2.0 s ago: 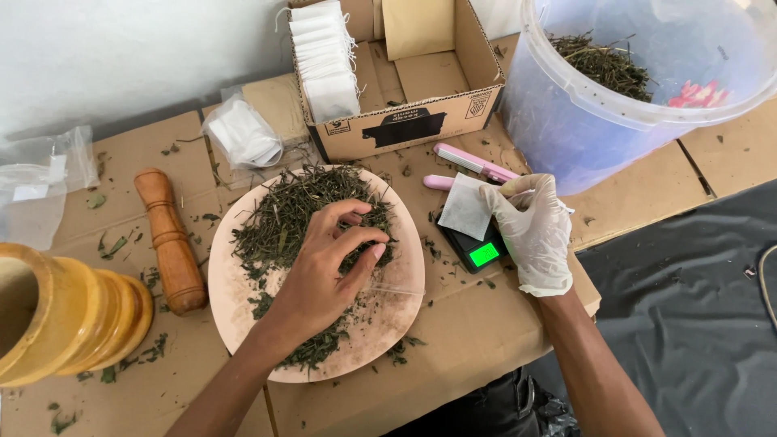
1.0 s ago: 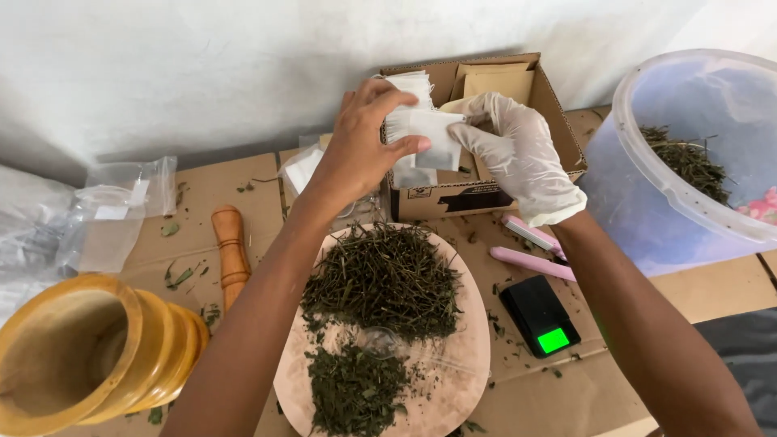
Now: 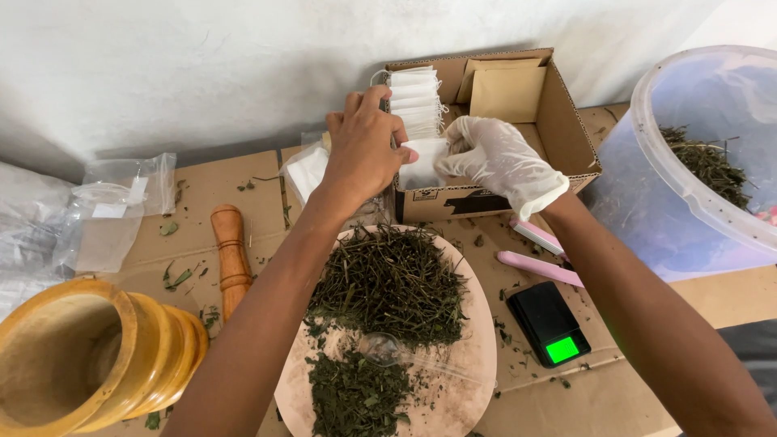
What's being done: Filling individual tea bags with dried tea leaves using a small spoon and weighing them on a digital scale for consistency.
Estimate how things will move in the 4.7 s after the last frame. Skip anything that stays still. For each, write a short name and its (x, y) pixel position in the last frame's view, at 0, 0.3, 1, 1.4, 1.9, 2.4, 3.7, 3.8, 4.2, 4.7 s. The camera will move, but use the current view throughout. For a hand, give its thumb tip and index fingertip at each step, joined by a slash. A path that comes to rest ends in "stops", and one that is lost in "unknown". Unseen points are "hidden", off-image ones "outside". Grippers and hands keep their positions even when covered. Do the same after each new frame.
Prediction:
white paper tea bag: hidden hidden hidden hidden hidden (317, 190) (378, 303) (378, 298) (375, 300) (381, 311)
left hand: (413, 156)/(404, 153) (408, 160)/(402, 157) (321, 209)/(320, 186) (312, 189)/(317, 177) (300, 195)/(312, 179) (313, 205)/(325, 178) (363, 337)/(375, 327) (370, 336)/(379, 325) (375, 337)/(381, 325) (367, 335)/(376, 328)
right hand: (438, 171)/(438, 152) (442, 176)/(446, 158) (407, 225)/(404, 208) (317, 201)/(325, 192) (337, 203)/(345, 197) (321, 196)/(326, 194) (385, 335)/(378, 329) (391, 332)/(381, 327) (387, 338)/(379, 320) (397, 323)/(395, 318)

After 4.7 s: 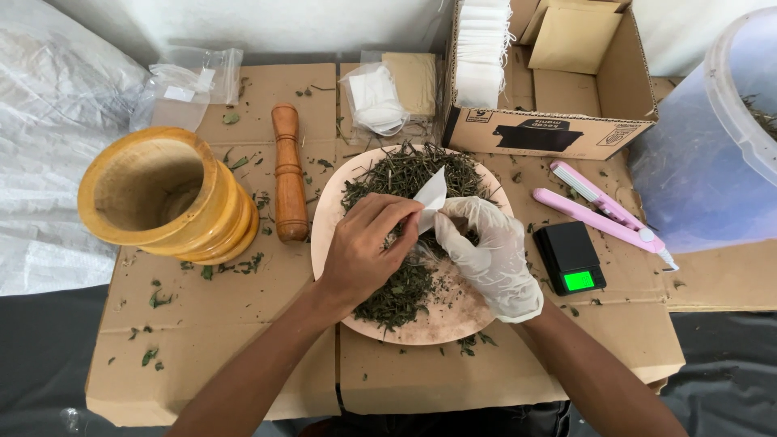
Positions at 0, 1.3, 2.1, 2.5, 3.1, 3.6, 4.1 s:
white paper tea bag: (430, 198) (413, 210) (425, 229) (429, 237) (425, 239) (423, 236) (373, 215)
left hand: (416, 213)/(425, 208) (415, 207)/(426, 205) (422, 222)/(435, 215) (430, 233)/(444, 226) (449, 262)/(440, 217) (439, 258)/(434, 222) (395, 241)/(385, 197)
right hand: (439, 215)/(439, 210) (431, 223)/(428, 203) (412, 265)/(414, 226) (421, 271)/(416, 241) (449, 266)/(442, 243) (446, 263)/(440, 241) (457, 288)/(460, 265)

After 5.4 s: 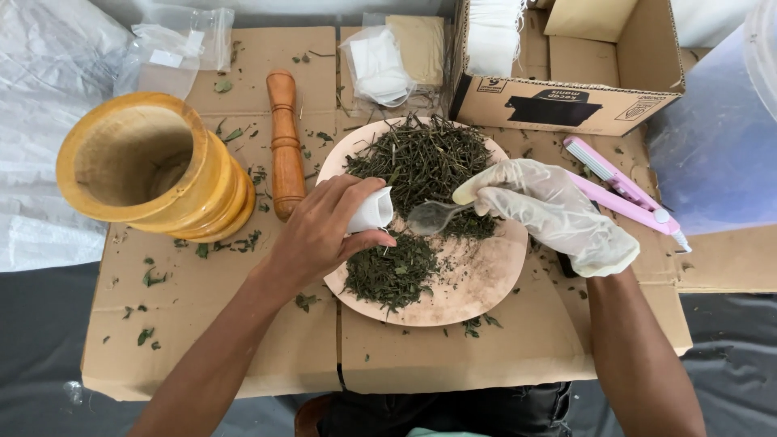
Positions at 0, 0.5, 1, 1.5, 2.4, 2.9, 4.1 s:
white paper tea bag: (371, 211) (372, 215) (373, 214) (372, 215) (385, 219) (376, 207) (370, 204)
clear plastic spoon: (442, 215) (452, 229) (433, 243) (448, 228) (408, 208) (424, 189) (426, 207)
left hand: (393, 245)/(384, 185) (394, 245)/(387, 186) (397, 246)/(389, 185) (395, 250)/(390, 185) (406, 253)/(396, 190) (387, 234)/(386, 181) (392, 228)/(383, 174)
right hand: (471, 195)/(458, 188) (469, 204)/(458, 205) (460, 218)/(450, 215) (481, 190)/(465, 196) (443, 200)/(417, 188) (476, 193)/(468, 164) (458, 200)/(446, 190)

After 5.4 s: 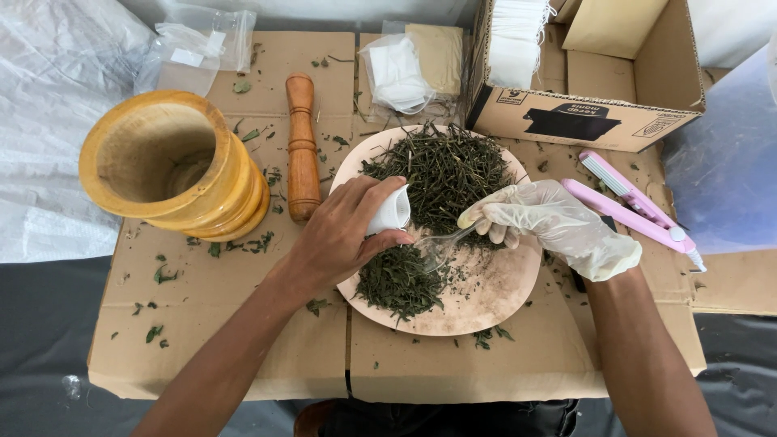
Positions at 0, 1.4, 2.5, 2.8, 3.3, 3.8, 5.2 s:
clear plastic spoon: (444, 242) (426, 202) (458, 238) (462, 241) (468, 240) (460, 237) (462, 248)
left hand: (412, 238)/(406, 179) (416, 254)/(409, 192) (409, 236)/(403, 183) stops
right hand: (484, 212)/(471, 214) (449, 183)/(429, 184) (487, 193)/(480, 207) (481, 204)/(473, 214) (488, 199)/(486, 215) (488, 197)/(479, 204) (487, 201)/(482, 223)

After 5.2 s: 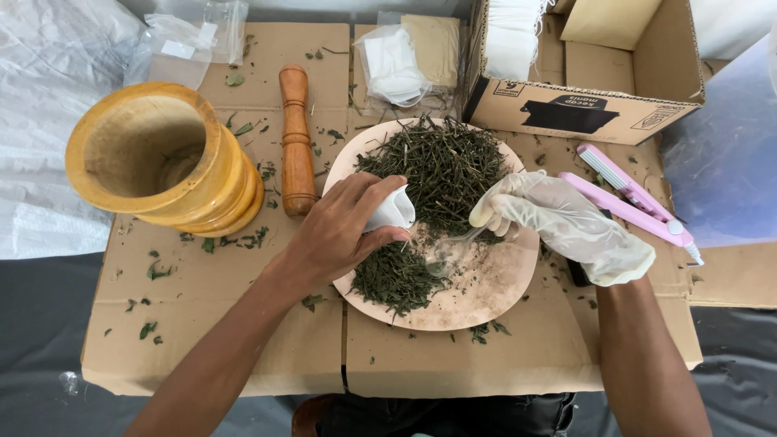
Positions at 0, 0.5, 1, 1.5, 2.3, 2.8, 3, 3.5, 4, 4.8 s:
clear plastic spoon: (458, 243) (452, 251) (470, 251) (447, 226) (465, 245) (479, 237) (488, 227) (486, 226) (464, 238) (449, 247)
right hand: (483, 194)/(478, 217) (467, 206)/(468, 224) (481, 208)/(479, 219) (488, 191)/(473, 200) (476, 209)/(478, 226) (491, 194)/(491, 213) (521, 182)/(504, 201) (517, 182)/(501, 199) (487, 208)/(480, 213) (469, 212)/(464, 224)

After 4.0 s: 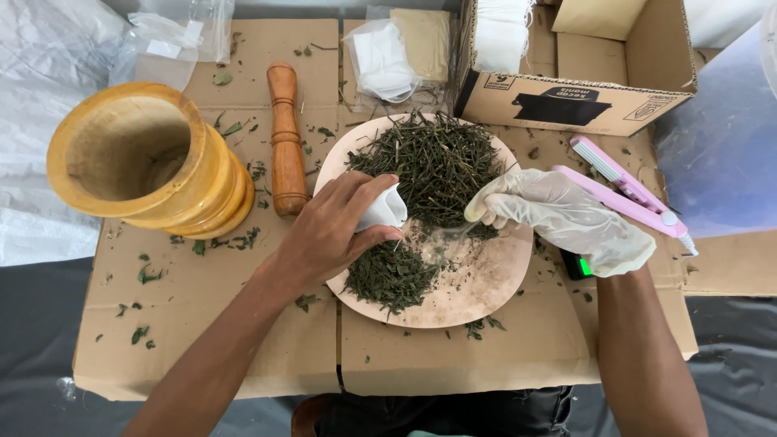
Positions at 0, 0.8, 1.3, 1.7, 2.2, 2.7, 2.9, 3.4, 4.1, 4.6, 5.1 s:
clear plastic spoon: (456, 234) (442, 243) (461, 221) (459, 190) (434, 195) (410, 198) (413, 202) (450, 190) (422, 202) (435, 216) (409, 221)
left hand: (401, 235)/(398, 179) (399, 233)/(397, 179) (395, 242)/(394, 183) (401, 246)/(395, 179) (401, 245)/(396, 181) (405, 247)/(401, 187) (403, 247)/(402, 188) (402, 240)/(401, 185) (403, 227)/(396, 177) (393, 219)/(395, 176) (391, 225)/(399, 181)
right hand: (479, 203)/(473, 209) (461, 207)/(457, 220) (509, 173)/(482, 195) (517, 152)/(491, 165) (484, 161)/(459, 165) (426, 177)/(417, 198) (442, 178)/(424, 178) (507, 150)/(480, 161) (525, 222)/(476, 198) (492, 196)/(468, 195) (462, 194)/(447, 206)

